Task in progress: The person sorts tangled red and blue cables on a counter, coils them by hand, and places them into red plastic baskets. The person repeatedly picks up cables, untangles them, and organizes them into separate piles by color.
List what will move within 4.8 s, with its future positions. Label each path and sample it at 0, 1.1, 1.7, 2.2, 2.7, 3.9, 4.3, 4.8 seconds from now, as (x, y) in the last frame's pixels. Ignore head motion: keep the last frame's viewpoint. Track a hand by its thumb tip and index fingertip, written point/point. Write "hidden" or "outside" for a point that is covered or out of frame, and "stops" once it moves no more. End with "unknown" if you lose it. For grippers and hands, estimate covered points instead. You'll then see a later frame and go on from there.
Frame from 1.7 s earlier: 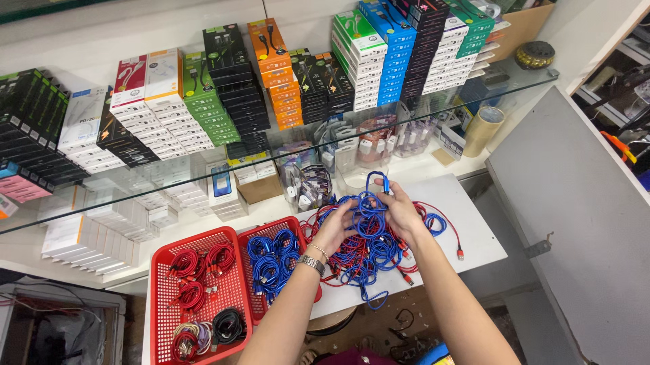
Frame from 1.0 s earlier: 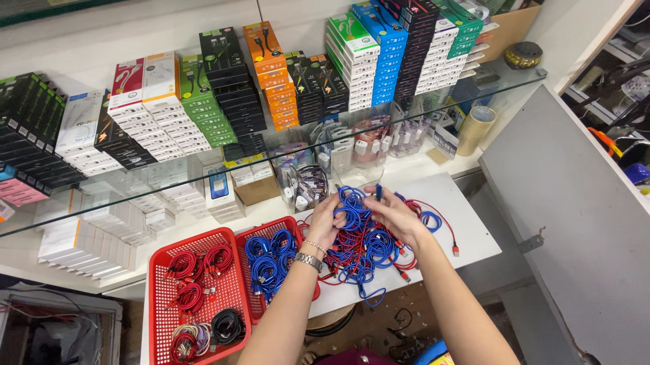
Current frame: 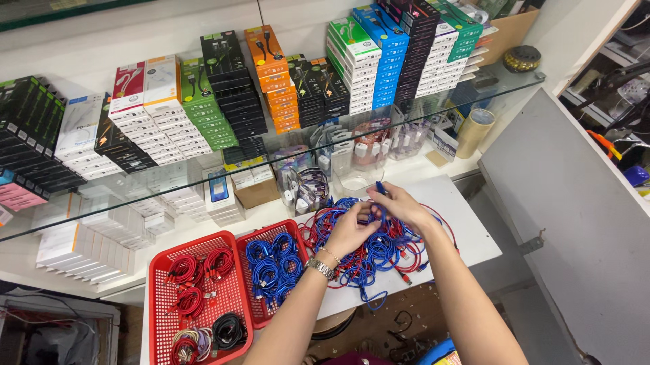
blue braided cable: (370, 211) (366, 211) (362, 208) (358, 195) (359, 202) (350, 187) (363, 199) (361, 197)
left hand: (378, 226)/(371, 206) (351, 206)/(362, 201) (358, 206)/(361, 205) (340, 188)/(348, 183) (364, 212)/(361, 207) (337, 194)/(337, 191) (366, 204)/(367, 201) (356, 199)/(344, 192)
right hand: (371, 195)/(367, 194) (385, 228)/(381, 219) (399, 196)/(398, 194) (378, 206)/(368, 214) (404, 190)/(401, 195) (414, 206)/(404, 212) (387, 208)/(383, 204) (381, 200)/(375, 199)

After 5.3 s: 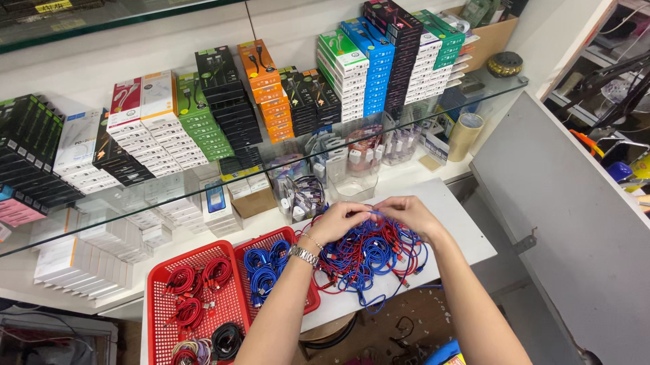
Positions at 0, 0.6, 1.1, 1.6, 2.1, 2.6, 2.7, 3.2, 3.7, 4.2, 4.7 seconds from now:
blue braided cable: (370, 212) (366, 204) (369, 204) (369, 205) (370, 198) (353, 200) (354, 197) (359, 192) (337, 175) (336, 184) (358, 203)
left hand: (368, 216)/(374, 216) (354, 201)/(359, 201) (371, 228)/(366, 229) (361, 197)/(368, 196) (348, 214)/(354, 214) (318, 194)/(320, 190) (311, 190)/(312, 187) (348, 188)/(352, 187) (296, 178)/(302, 178) (354, 193)/(361, 204) (356, 193)/(360, 205)
right hand: (380, 213)/(373, 211) (388, 205)/(374, 211) (385, 193)/(375, 193) (371, 231)/(360, 224) (425, 187)/(417, 192) (451, 223)/(451, 225) (461, 226)/(462, 229) (372, 207)/(363, 209) (423, 212)/(416, 221) (383, 218)/(390, 232) (377, 206)/(374, 184)

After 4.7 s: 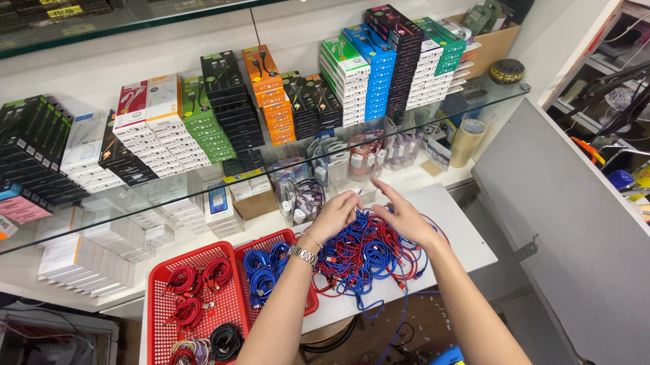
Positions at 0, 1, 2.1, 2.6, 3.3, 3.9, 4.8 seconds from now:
blue braided cable: (360, 206) (377, 202) (367, 212) (363, 219) (366, 225) (339, 197) (351, 222)
left hand: (357, 195)/(361, 207) (366, 214)/(361, 227) (357, 195)/(367, 197) (362, 213)/(365, 227) (366, 222)/(361, 241) (344, 194)/(344, 200) (355, 216)/(350, 227)
right hand: (378, 209)/(375, 187) (404, 198)/(398, 201) (373, 223)/(365, 229) (393, 206)/(387, 213) (390, 219)/(382, 225) (356, 245)/(349, 253) (361, 233)/(357, 236)

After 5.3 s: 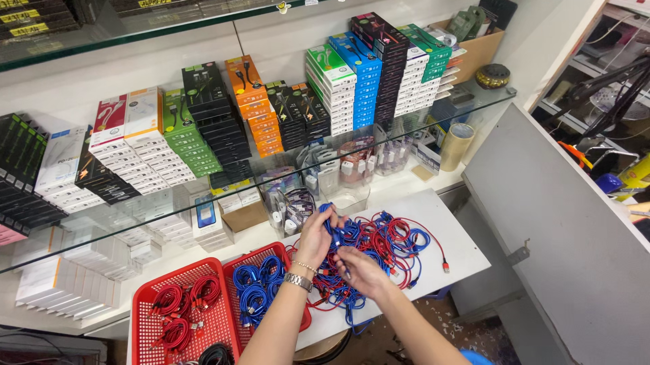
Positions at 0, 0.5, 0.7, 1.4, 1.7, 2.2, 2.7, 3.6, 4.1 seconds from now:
blue braided cable: (331, 221) (340, 227) (337, 231) (358, 236) (361, 253) (360, 239) (325, 252) (263, 325) (268, 315)
left hand: (328, 211)/(334, 212) (336, 227)/(335, 233) (340, 232)/(348, 242) (358, 237)/(362, 231) (358, 251)/(362, 246) (361, 237)/(354, 233) (316, 256)/(316, 252) (254, 313)/(253, 316) (270, 289)/(268, 290)
right hand: (341, 251)/(340, 248) (342, 239)/(341, 234) (343, 242)/(343, 226) (364, 235)/(360, 233) (367, 248)/(360, 240) (368, 244)/(365, 231) (336, 253)/(339, 243) (280, 325)/(286, 314) (280, 301)/(289, 303)

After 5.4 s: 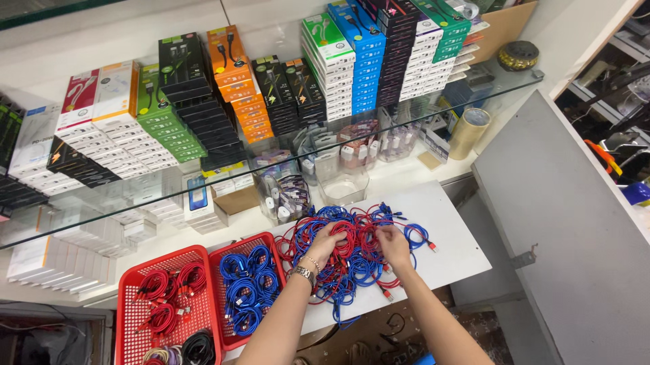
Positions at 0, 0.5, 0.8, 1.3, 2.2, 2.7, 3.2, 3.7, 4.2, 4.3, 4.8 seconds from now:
red braided cable: (342, 238) (323, 247) (314, 245) (302, 239) (336, 218) (287, 214) (320, 217) (287, 214) (343, 226) (341, 229) (326, 218)
left hand: (345, 233)/(346, 225) (316, 240)/(318, 231) (323, 252)/(309, 236) (291, 236)/(293, 231) (321, 220)/(331, 229) (265, 214)/(279, 212) (300, 215)/(313, 216) (268, 209)/(284, 214) (338, 237)/(343, 235) (328, 234)/(335, 234) (304, 212)/(306, 222)
right hand: (376, 230)/(376, 230) (343, 248)/(346, 236) (316, 266)/(317, 246) (380, 222)/(377, 218) (350, 236)/(346, 231) (474, 250)/(461, 241) (356, 236)/(368, 209) (382, 228)/(382, 225) (348, 230)/(349, 231) (352, 225)/(354, 227) (365, 221)/(363, 227)

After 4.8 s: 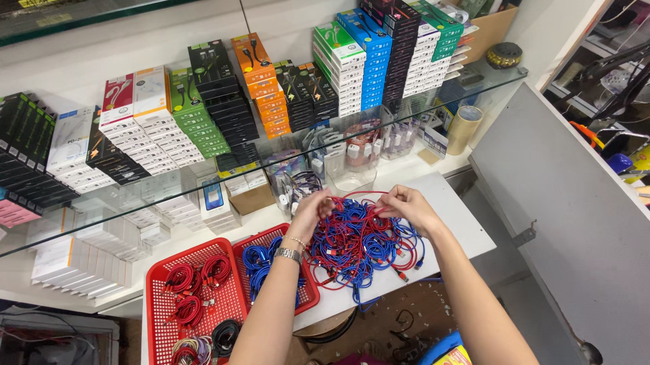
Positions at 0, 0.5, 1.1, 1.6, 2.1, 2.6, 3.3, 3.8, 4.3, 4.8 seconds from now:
red braided cable: (345, 200) (350, 196) (355, 224) (342, 212) (345, 204) (334, 203) (349, 205) (353, 201) (352, 204) (347, 213)
left hand: (329, 192)/(330, 202) (325, 206)/(320, 209) (349, 230)/(341, 229) (334, 208)/(342, 209) (341, 195)/(349, 198) (312, 185)/(312, 171) (337, 199)/(340, 190) (341, 213)/(342, 213) (346, 211)/(339, 219) (344, 210)/(349, 219)
right hand: (386, 194)/(384, 201) (424, 196)/(418, 200) (376, 225)/(373, 226) (365, 219)/(359, 224) (375, 225)/(368, 222) (400, 213)/(400, 225) (360, 205)/(353, 209) (382, 190)/(377, 195) (371, 200)/(368, 202) (356, 214)/(352, 211)

